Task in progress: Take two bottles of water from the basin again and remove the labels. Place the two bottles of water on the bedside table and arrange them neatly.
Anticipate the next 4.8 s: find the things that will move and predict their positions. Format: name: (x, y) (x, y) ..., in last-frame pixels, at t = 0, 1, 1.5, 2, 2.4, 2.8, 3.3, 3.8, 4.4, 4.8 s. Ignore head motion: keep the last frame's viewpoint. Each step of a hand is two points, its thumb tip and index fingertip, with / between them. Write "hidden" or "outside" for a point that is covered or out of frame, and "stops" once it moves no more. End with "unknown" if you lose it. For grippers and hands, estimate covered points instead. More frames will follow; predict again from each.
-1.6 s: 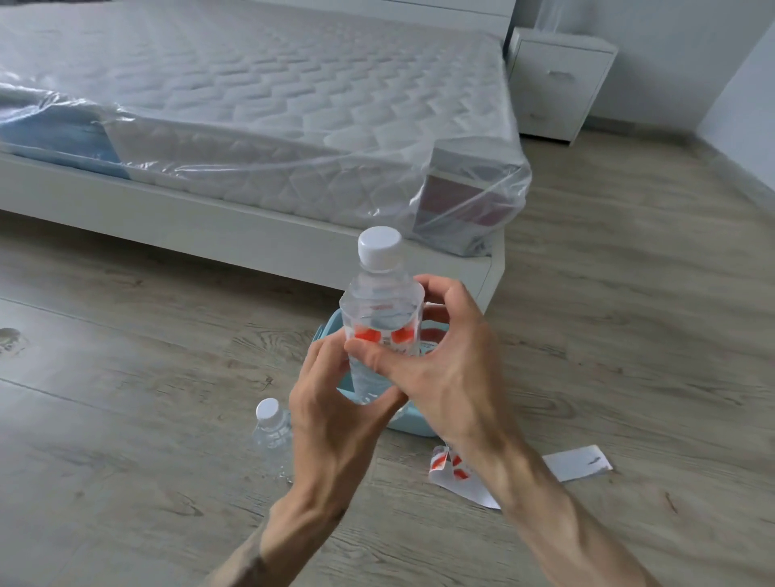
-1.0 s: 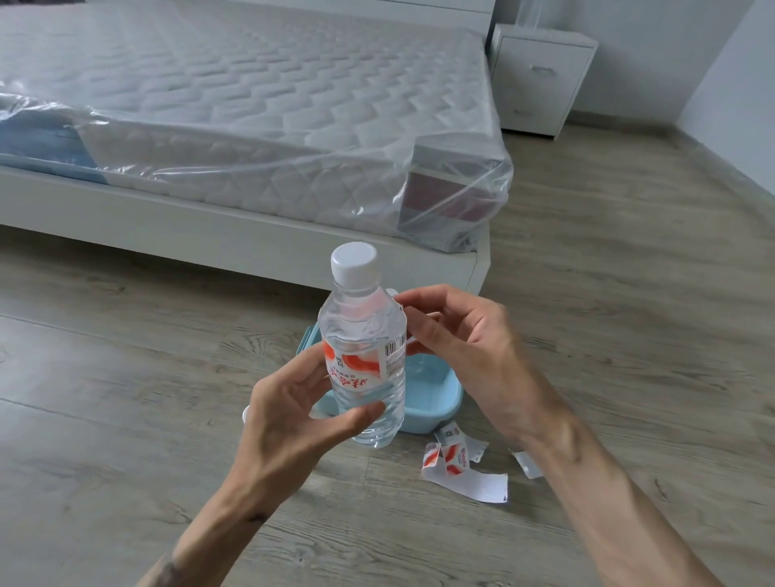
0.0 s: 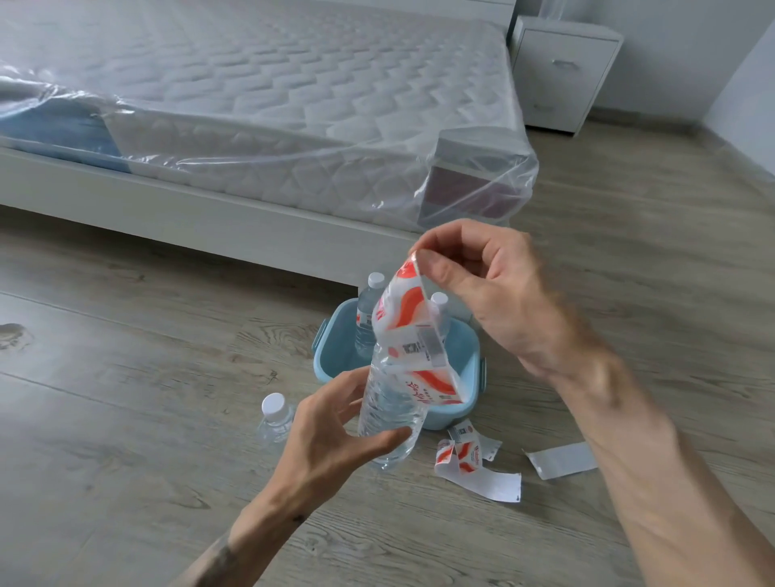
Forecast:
clear water bottle with white cap: (397, 387) (364, 405) (373, 430) (364, 435) (363, 438) (362, 436) (358, 432) (555, 83) hidden hidden
clear water bottle with white cap: (279, 427) (279, 427) (279, 427) (279, 427) (279, 427) (280, 425) (288, 416) outside hidden hidden
red and white bottle label: (414, 333) (519, 472) (499, 468) (499, 468) (499, 468) (499, 468) (499, 468) hidden hidden hidden
left hand: (403, 431)/(385, 373) (377, 441)/(353, 401) (383, 464)/(363, 426) (381, 458)/(352, 423) (339, 492)/(325, 473) (301, 453)/(284, 410) (306, 448)/(292, 406) (397, 165)/(340, 111) unknown
right hand: (417, 258)/(409, 255) (544, 435)/(543, 429) (513, 436)/(516, 421) (368, 471)/(380, 425) (354, 470)/(373, 428) (346, 471)/(366, 423) (342, 459)/(362, 418) (526, 97)/(555, 71) unknown

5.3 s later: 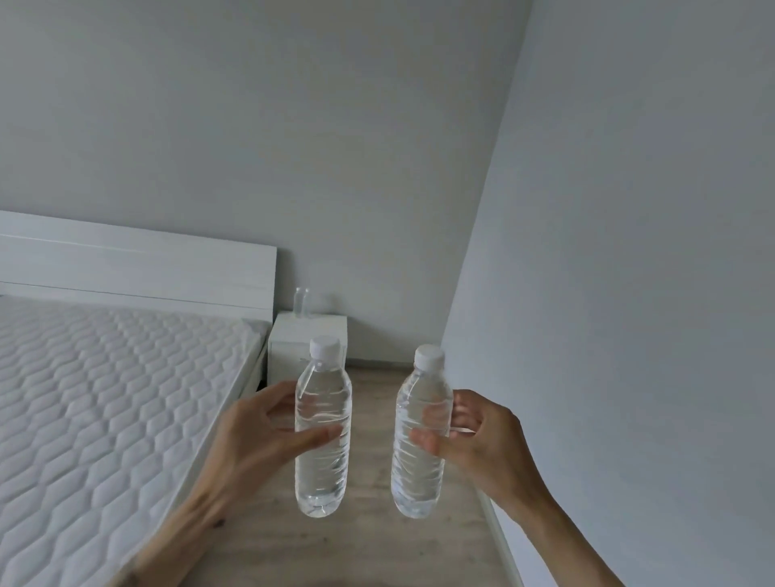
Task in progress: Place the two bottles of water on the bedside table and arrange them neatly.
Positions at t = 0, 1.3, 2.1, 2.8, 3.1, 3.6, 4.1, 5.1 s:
clear water bottle with white cap: (421, 434) (320, 232) (308, 270) (308, 302) stops
clear water bottle with white cap: (322, 430) (292, 227) (291, 266) (296, 301) stops
left hand: (340, 432)/(327, 392) (294, 234)/(291, 223) (294, 272)/(290, 263) (298, 306)/(295, 300) stops
right hand: (412, 436)/(427, 404) (317, 233)/(325, 229) (304, 273)/(310, 269) (306, 306)/(310, 299) stops

